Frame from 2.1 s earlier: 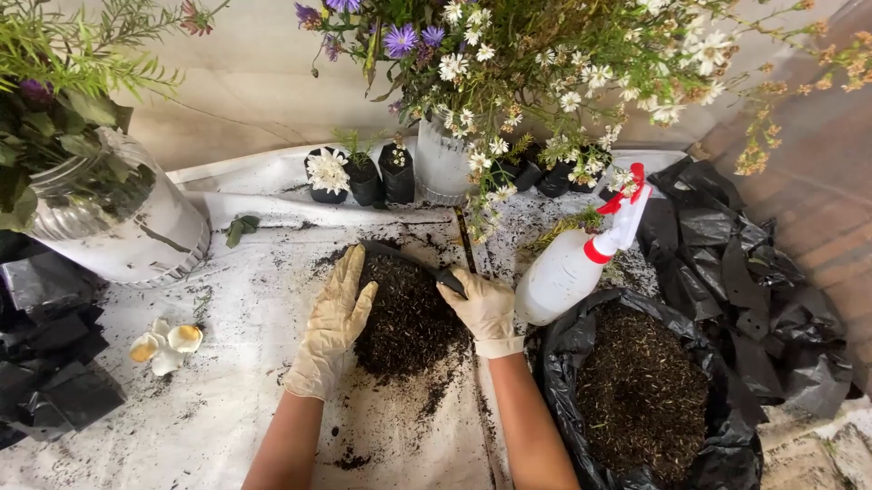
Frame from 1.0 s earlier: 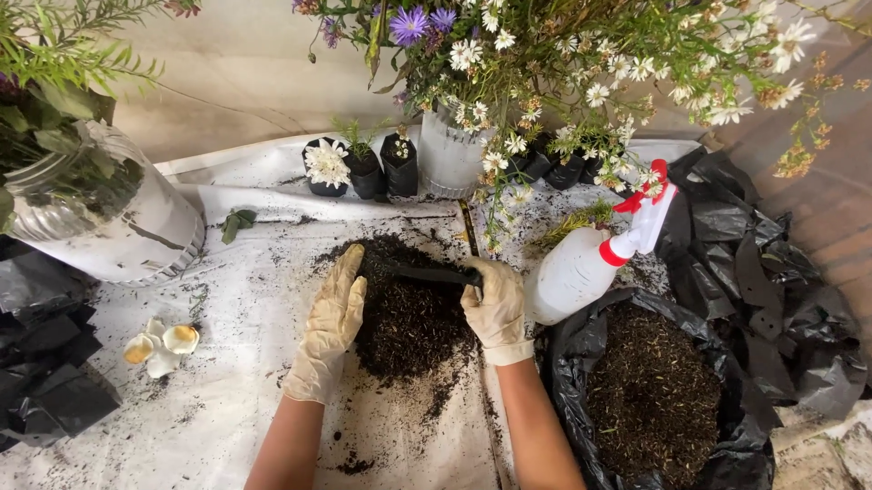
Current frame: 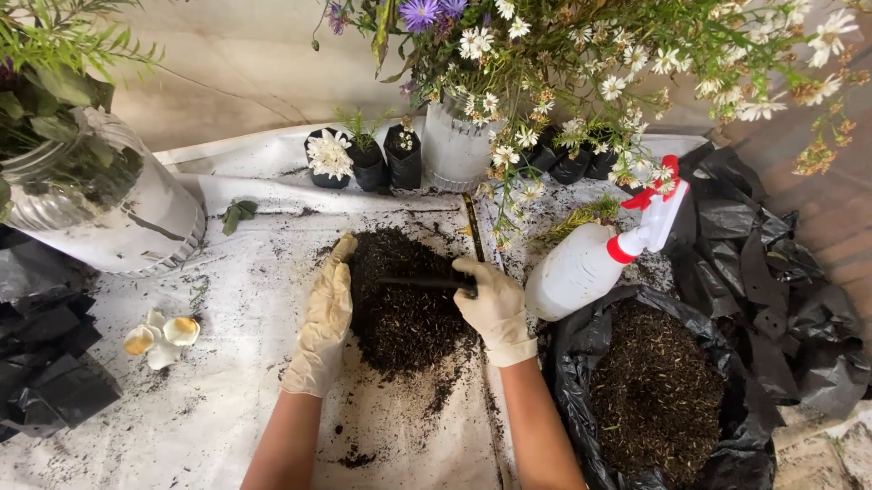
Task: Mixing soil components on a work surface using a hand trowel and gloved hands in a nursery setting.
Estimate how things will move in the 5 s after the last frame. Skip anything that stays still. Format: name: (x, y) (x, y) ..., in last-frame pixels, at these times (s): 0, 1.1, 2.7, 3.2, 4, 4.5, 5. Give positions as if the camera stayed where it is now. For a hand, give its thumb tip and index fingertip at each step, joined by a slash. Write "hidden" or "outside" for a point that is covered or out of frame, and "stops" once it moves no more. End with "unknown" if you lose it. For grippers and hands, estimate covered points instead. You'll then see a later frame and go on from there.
black hand trowel: (439, 283) (446, 299) (449, 294) (446, 303) (485, 258) (470, 271) (461, 267)
left hand: (338, 272)/(339, 238) (337, 273)/(345, 241) (334, 267)/(357, 243) (333, 262)/(349, 238) (344, 272)/(347, 243) (346, 271)/(344, 244) (361, 278)/(357, 250)
right hand: (465, 290)/(457, 270) (472, 280)/(465, 274) (482, 273)/(476, 275) (481, 282)/(480, 278) (486, 266)/(508, 253) (475, 276)/(480, 286) (457, 290)/(458, 302)

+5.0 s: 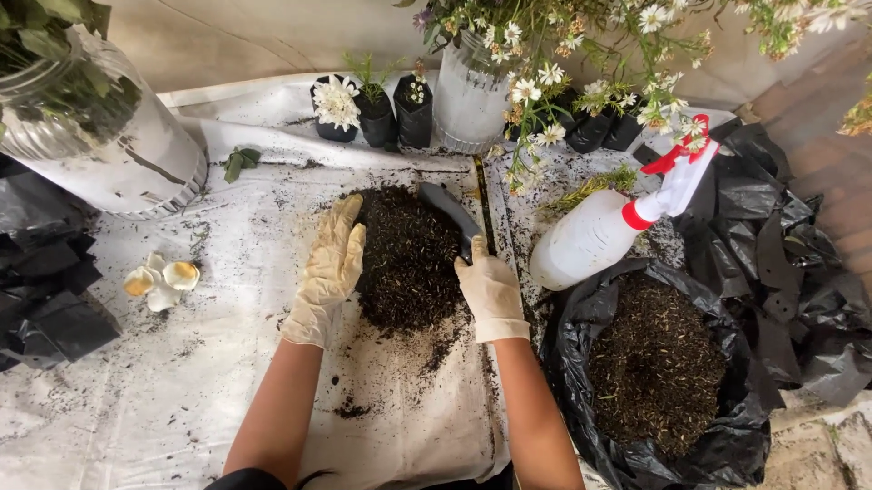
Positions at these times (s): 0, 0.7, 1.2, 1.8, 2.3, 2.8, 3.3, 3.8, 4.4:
black hand trowel: (466, 226) (439, 223) (487, 216) (458, 220) (438, 216) (423, 222) (495, 220) (490, 233) (490, 233)
mound of dark soil mix: (409, 261) (406, 264) (411, 261) (409, 261) (406, 261) (399, 267) (391, 265) (391, 265) (377, 264)
left hand: (363, 230)/(360, 201) (360, 230)/(359, 200) (362, 232)/(362, 201) (371, 234)/(366, 201) (369, 232)/(360, 198) (346, 230)/(357, 189) (337, 219)/(354, 195) (338, 228)/(329, 203) (344, 232)/(347, 190)
right hand: (461, 249)/(461, 263) (452, 240)/(463, 224) (486, 235)/(503, 224) (463, 251)/(467, 244) (446, 249)/(457, 240) (447, 240)/(452, 231) (513, 221)/(518, 222) (431, 276)/(463, 236) (395, 289)/(399, 231)

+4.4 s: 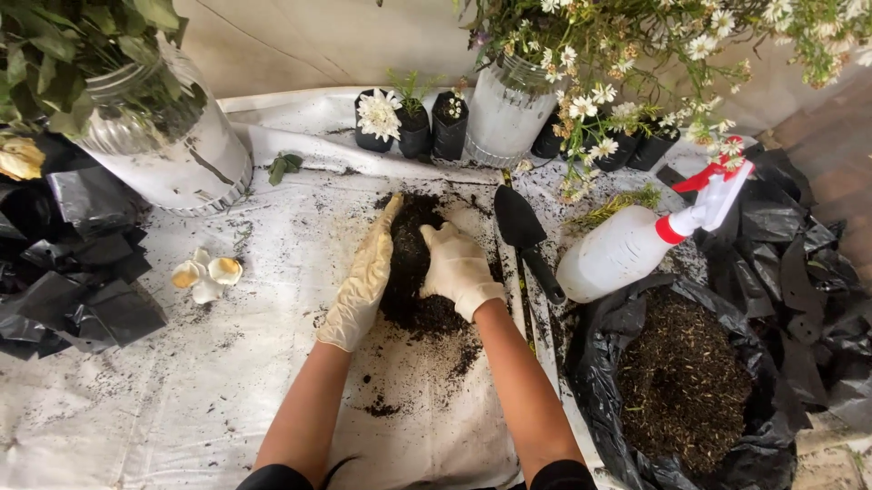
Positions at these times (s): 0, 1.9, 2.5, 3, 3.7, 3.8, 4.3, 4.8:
mound of dark soil mix: (414, 268) (417, 264) (420, 288) (427, 277) (428, 273) (432, 273) (431, 285) (421, 284)
left hand: (390, 235)/(392, 196) (353, 235)/(390, 208) (406, 239)/(398, 210) (362, 225)/(383, 199) (405, 235)/(395, 204) (405, 237)/(397, 206) (406, 215)/(400, 191) (395, 208)/(405, 192)
right hand: (426, 294)/(431, 239) (431, 284)/(435, 228) (425, 269)/(414, 229) (426, 344)/(488, 266) (414, 276)/(457, 190) (404, 222)/(442, 177) (370, 230)/(393, 216) (392, 313)/(400, 223)

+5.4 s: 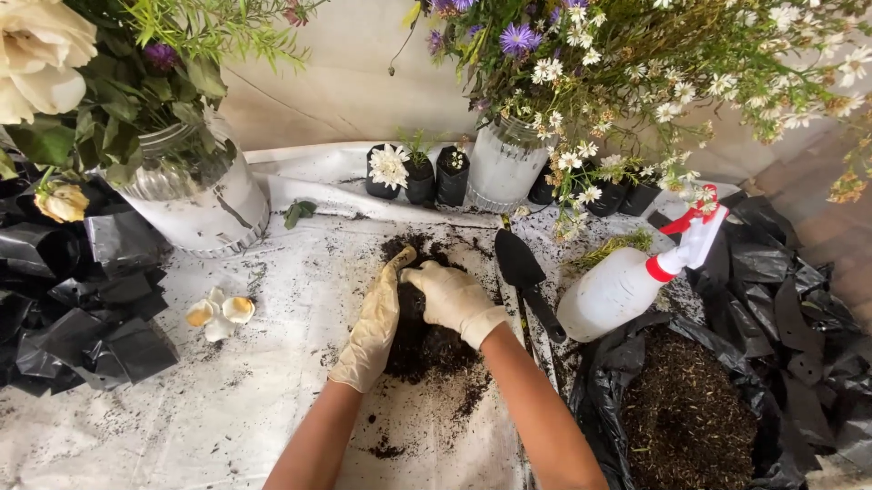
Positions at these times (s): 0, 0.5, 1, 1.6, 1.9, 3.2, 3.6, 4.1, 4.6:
mound of dark soil mix: (425, 331) (425, 315) (426, 315) (431, 322) (438, 320) (427, 300) stops
left hand: (404, 277)/(395, 257) (391, 292)/(397, 269) (428, 279)/(409, 250) (431, 284)/(424, 260) (430, 292)/(435, 262) (412, 354)/(420, 252) (411, 335)/(418, 272) (419, 363)/(402, 259) (426, 347)/(384, 255)
right hand: (436, 318)/(407, 282) (426, 323)/(430, 244) (421, 353)/(442, 257) (447, 313)/(437, 270) (456, 321)/(454, 255) (444, 335)/(443, 262) (475, 320)/(441, 269) (459, 360)/(472, 271) (446, 325)/(472, 255)

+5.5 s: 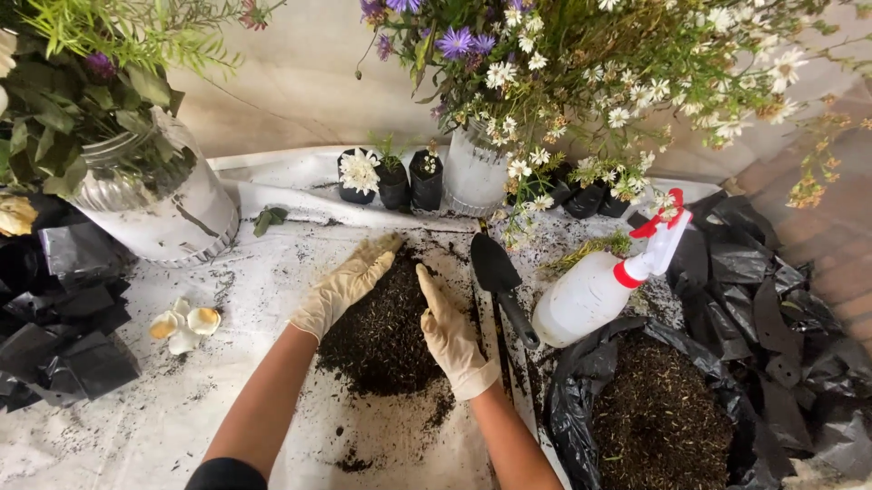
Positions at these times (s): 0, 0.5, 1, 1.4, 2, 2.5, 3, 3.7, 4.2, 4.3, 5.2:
mound of dark soil mix: (383, 331) (387, 330) (392, 327) (398, 326) (397, 324) (402, 326) (407, 324) (404, 329) (405, 330) (407, 330) (409, 324)
left hand: (366, 245)/(376, 235) (392, 231)/(394, 231) (343, 260)/(372, 245) (374, 301)/(346, 273) (379, 313)/(344, 284) (423, 408)/(387, 308) (408, 373)/(384, 283) (411, 370)/(406, 273) (404, 327)/(417, 280) (424, 346)/(425, 264) (408, 301)/(425, 280)
right hand: (425, 319)/(417, 264) (408, 304)/(443, 252) (458, 286)/(446, 255) (447, 284)/(444, 257) (439, 293)/(448, 265) (464, 308)/(436, 269) (457, 296)/(445, 265) (468, 284)/(460, 266) (471, 304)/(460, 286) (470, 303)/(459, 285) (462, 289)/(471, 278)

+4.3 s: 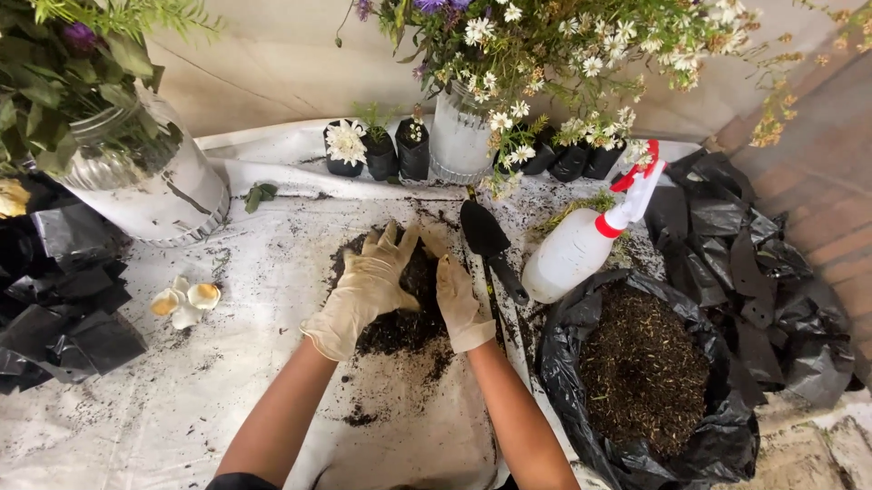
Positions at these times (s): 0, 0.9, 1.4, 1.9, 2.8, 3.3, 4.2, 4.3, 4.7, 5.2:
black hand trowel: (490, 253) (490, 253) (490, 253) (490, 253) (442, 257) (432, 260) (429, 269) (442, 269) (427, 283) (423, 283)
left hand: (417, 306)/(413, 228) (399, 268)/(415, 247) (354, 230)/(341, 203) (334, 243)/(351, 219) (353, 235)/(360, 222) (336, 239)/(344, 212) (314, 230)/(337, 201) (314, 227)/(341, 198) (314, 227)/(342, 200) (312, 236)/(339, 211)
right hand: (459, 267)/(448, 250) (451, 252)/(458, 241) (457, 264)/(449, 240) (441, 285)/(468, 253) (456, 287)/(459, 287) (443, 284)/(456, 286) (447, 283)/(463, 295) (455, 282)/(466, 294) (459, 286)/(472, 290) (456, 280)/(462, 293)

